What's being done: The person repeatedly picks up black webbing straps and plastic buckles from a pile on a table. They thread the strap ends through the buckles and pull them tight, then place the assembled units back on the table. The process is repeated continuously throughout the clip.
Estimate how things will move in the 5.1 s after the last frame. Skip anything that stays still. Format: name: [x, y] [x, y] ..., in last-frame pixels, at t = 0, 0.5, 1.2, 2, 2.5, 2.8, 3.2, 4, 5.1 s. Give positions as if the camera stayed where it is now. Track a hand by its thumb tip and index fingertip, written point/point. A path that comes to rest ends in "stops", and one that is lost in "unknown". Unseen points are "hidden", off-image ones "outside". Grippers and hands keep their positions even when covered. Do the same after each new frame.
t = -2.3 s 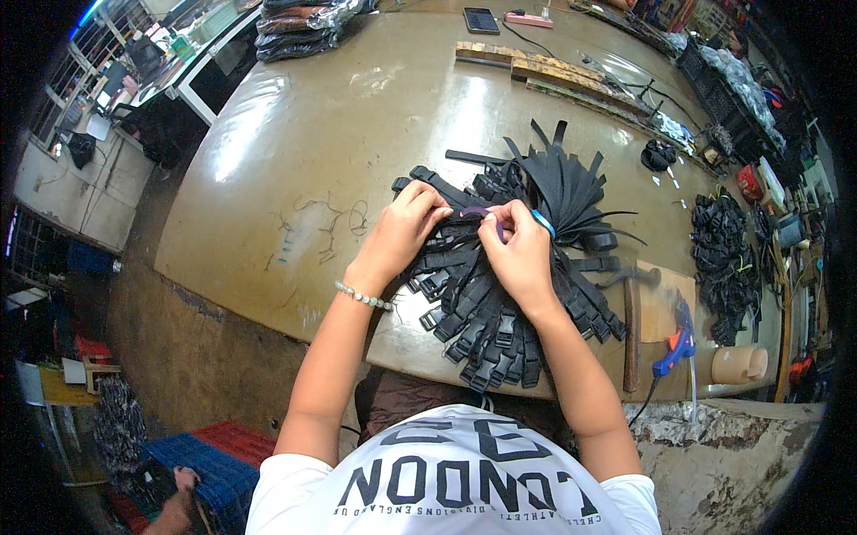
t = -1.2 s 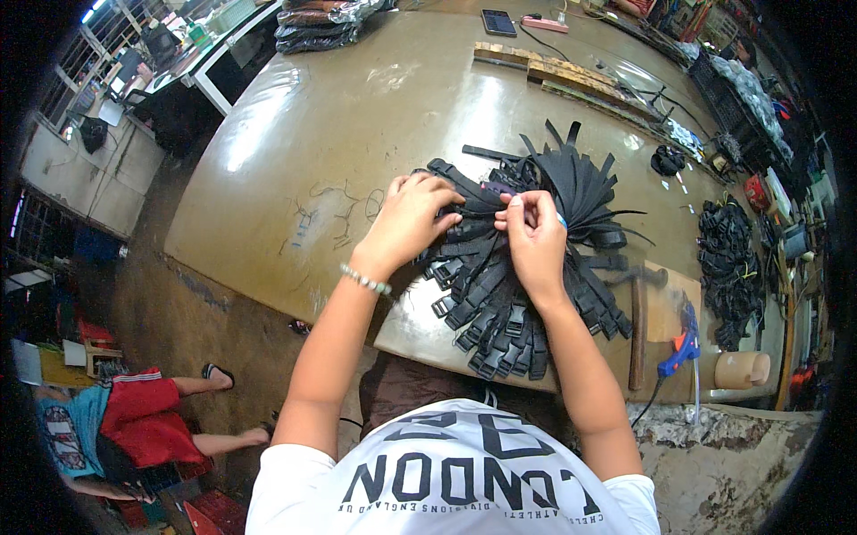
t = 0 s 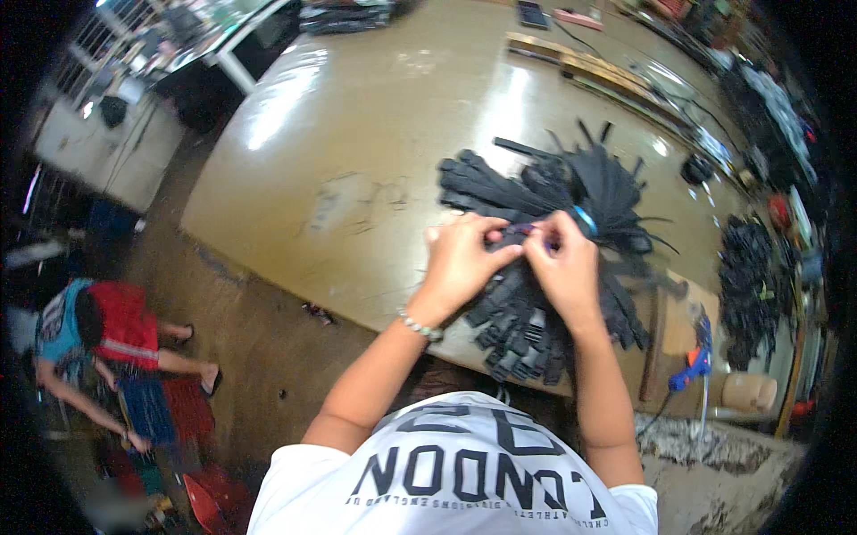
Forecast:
tied bundle of black buckle straps: [552, 249] [563, 237] [565, 236] [554, 252] stops
purple thread snips: [534, 231] [563, 211] [561, 191] [532, 211] [546, 201] [529, 199] [530, 201] [533, 224] [527, 200]
left hand: [512, 252]/[499, 226] [520, 222]/[521, 208] [532, 216]/[520, 213] [503, 207]/[489, 204] [473, 202]/[454, 222] [483, 225]/[465, 215] [505, 240]/[476, 234] [500, 242]/[491, 213] [485, 215]/[477, 209]
right hand: [536, 233]/[542, 232] [582, 198]/[576, 200] [574, 178]/[571, 182] [532, 215]/[538, 218] [543, 199]/[544, 201] [535, 202]/[537, 204] [537, 204]/[537, 205] [531, 223]/[540, 224] [527, 201]/[529, 205]

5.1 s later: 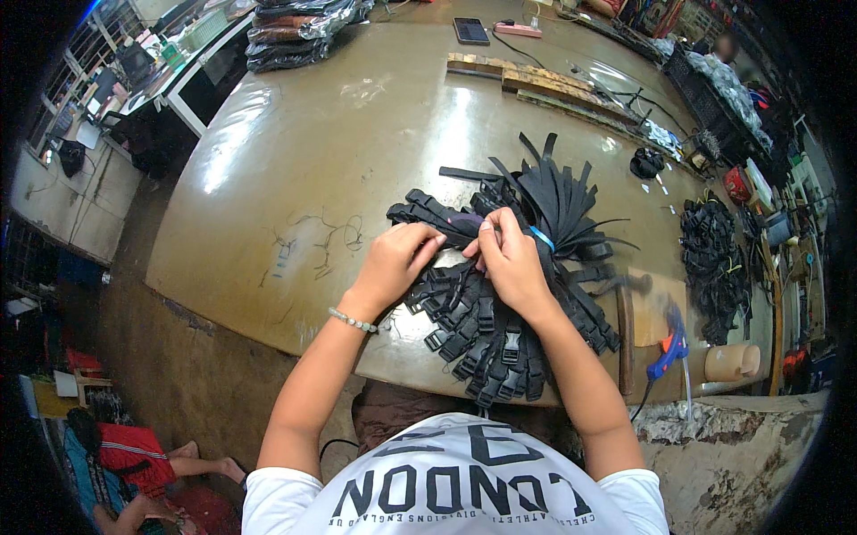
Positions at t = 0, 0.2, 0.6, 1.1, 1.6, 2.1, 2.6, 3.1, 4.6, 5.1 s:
purple thread snips: [479, 223] [470, 238] [465, 241] [471, 230] [471, 247] [467, 257] [490, 210] [467, 231] [472, 273] [500, 225]
left hand: [440, 243]/[431, 238] [427, 238]/[419, 236] [424, 235]/[417, 236] [431, 263]/[414, 261] [444, 270]/[432, 257] [440, 272]/[426, 242] [435, 237]/[434, 226] [427, 229]/[418, 227] [436, 294]/[434, 247] [446, 269]/[450, 254]
right hand: [479, 225]/[482, 228] [469, 240]/[477, 241] [463, 244]/[473, 246] [469, 235]/[477, 232] [469, 249]/[478, 250] [463, 257]/[473, 254] [493, 207]/[487, 215] [463, 231]/[468, 233] [467, 275]/[476, 270] [502, 230]/[498, 235]

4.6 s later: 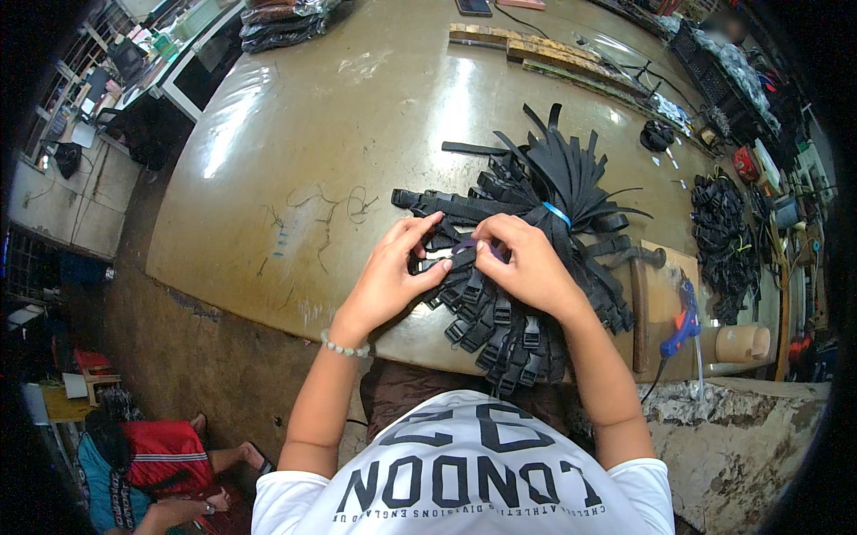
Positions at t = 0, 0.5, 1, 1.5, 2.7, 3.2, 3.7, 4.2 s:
purple thread snips: [482, 245] [511, 194] [480, 223] [467, 230] [495, 211] [500, 207] [477, 232] [476, 247]
left hand: [445, 267]/[442, 217] [455, 241]/[459, 225] [430, 236]/[431, 226] [423, 235]/[422, 226] [334, 238]/[327, 226] [429, 274]/[420, 260] [442, 262]/[438, 237] [440, 269]/[436, 225]
right hand: [477, 247]/[486, 241] [513, 199]/[508, 205] [482, 230]/[490, 228] [465, 234]/[475, 231] [499, 217]/[500, 224] [505, 212]/[501, 214] [475, 237]/[484, 235] [472, 253]/[486, 252]

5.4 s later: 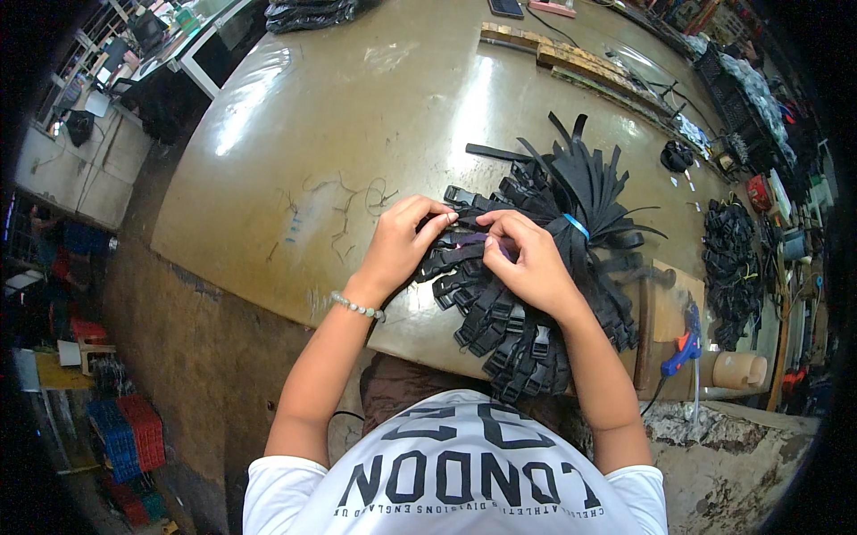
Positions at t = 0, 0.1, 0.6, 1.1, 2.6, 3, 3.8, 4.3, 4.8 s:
purple thread snips: [486, 239] [485, 243] [487, 238] [483, 223] [509, 212] [511, 219] [490, 243] [514, 225] [515, 224]
left hand: [448, 219]/[444, 212] [448, 218]/[444, 213] [445, 218]/[443, 212] [442, 213]/[433, 212] [453, 253]/[428, 247] [468, 243]/[455, 244] [457, 229]/[453, 233] [459, 222]/[447, 219] [466, 213]/[456, 212]
right hand: [488, 245]/[496, 243] [486, 244]/[495, 243] [486, 243]/[485, 225] [483, 228]/[490, 227] [506, 215]/[504, 216] [507, 227]/[512, 233] [488, 248]/[497, 248] [507, 231]/[512, 235] [508, 233]/[514, 234]

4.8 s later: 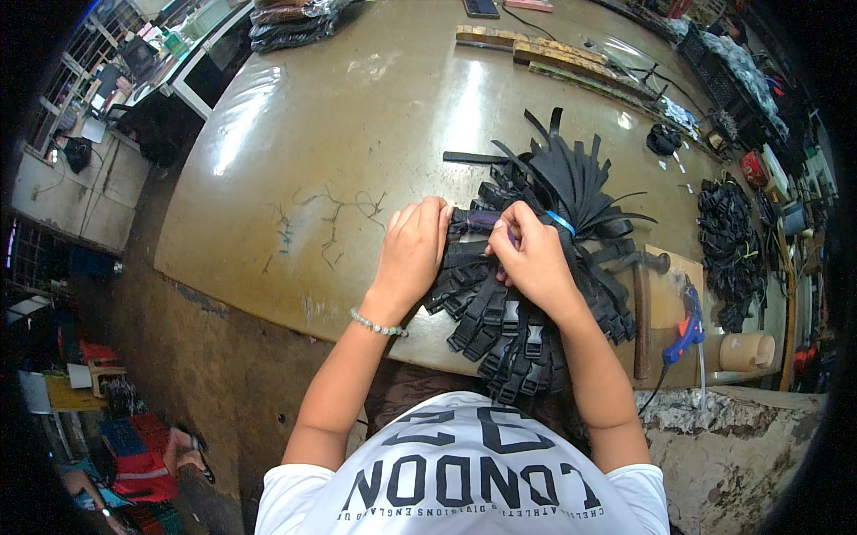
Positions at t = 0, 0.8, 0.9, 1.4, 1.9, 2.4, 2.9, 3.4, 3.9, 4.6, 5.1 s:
purple thread snips: [498, 221] [501, 210] [500, 209] [500, 224] [491, 227] [522, 189] [503, 213] [495, 224] [507, 205] [539, 233] [522, 250]
left hand: [448, 214]/[439, 213] [325, 207]/[311, 208] [395, 212]/[384, 210] [461, 244]/[456, 215] [461, 244]/[456, 216] [471, 253]/[472, 240] [464, 228]/[458, 223] [457, 227]/[449, 225] [452, 234]/[440, 227] [498, 248]/[486, 257] [485, 244]/[473, 250]
right hand: [492, 230]/[499, 231] [499, 219]/[505, 225] [499, 216]/[506, 222] [498, 229]/[506, 227] [491, 234]/[502, 229] [529, 187]/[521, 197] [499, 218]/[506, 223] [491, 228]/[500, 227] [507, 209]/[508, 220] [543, 243]/[539, 247] [519, 256]/[527, 257]

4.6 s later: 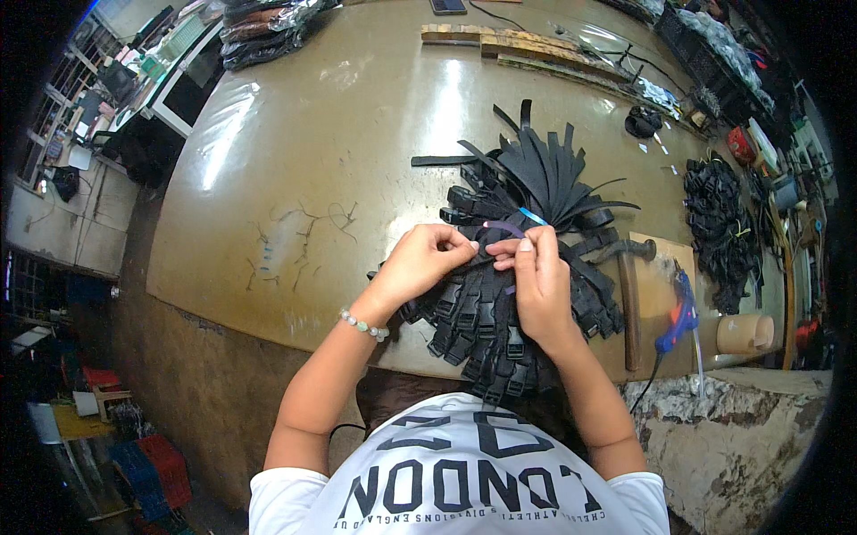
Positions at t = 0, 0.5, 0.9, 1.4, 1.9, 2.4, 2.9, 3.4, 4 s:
tied bundle of black buckle straps: [516, 250] [515, 251] [515, 251] [517, 249] [517, 249] [522, 248] [302, 110] [442, 211] [442, 211]
purple thread snips: [513, 231] [497, 250] [493, 255] [553, 222] [515, 160] [723, 194] [678, 241] [679, 230] [554, 211]
left hand: [474, 249]/[463, 259] [461, 246]/[450, 252] [460, 244]/[449, 251] [477, 236]/[459, 226] [524, 239]/[488, 206] [543, 245]/[510, 196] [361, 140]/[342, 115] [458, 319]/[461, 288] [425, 290]/[414, 282]
right hand: [517, 242]/[514, 245] [494, 256]/[503, 256] [491, 263]/[499, 261] [557, 220]/[551, 227] [527, 167]/[523, 158] [728, 204]/[709, 186] [684, 245]/[670, 240] [675, 234]/[669, 228] [567, 213]/[553, 215]

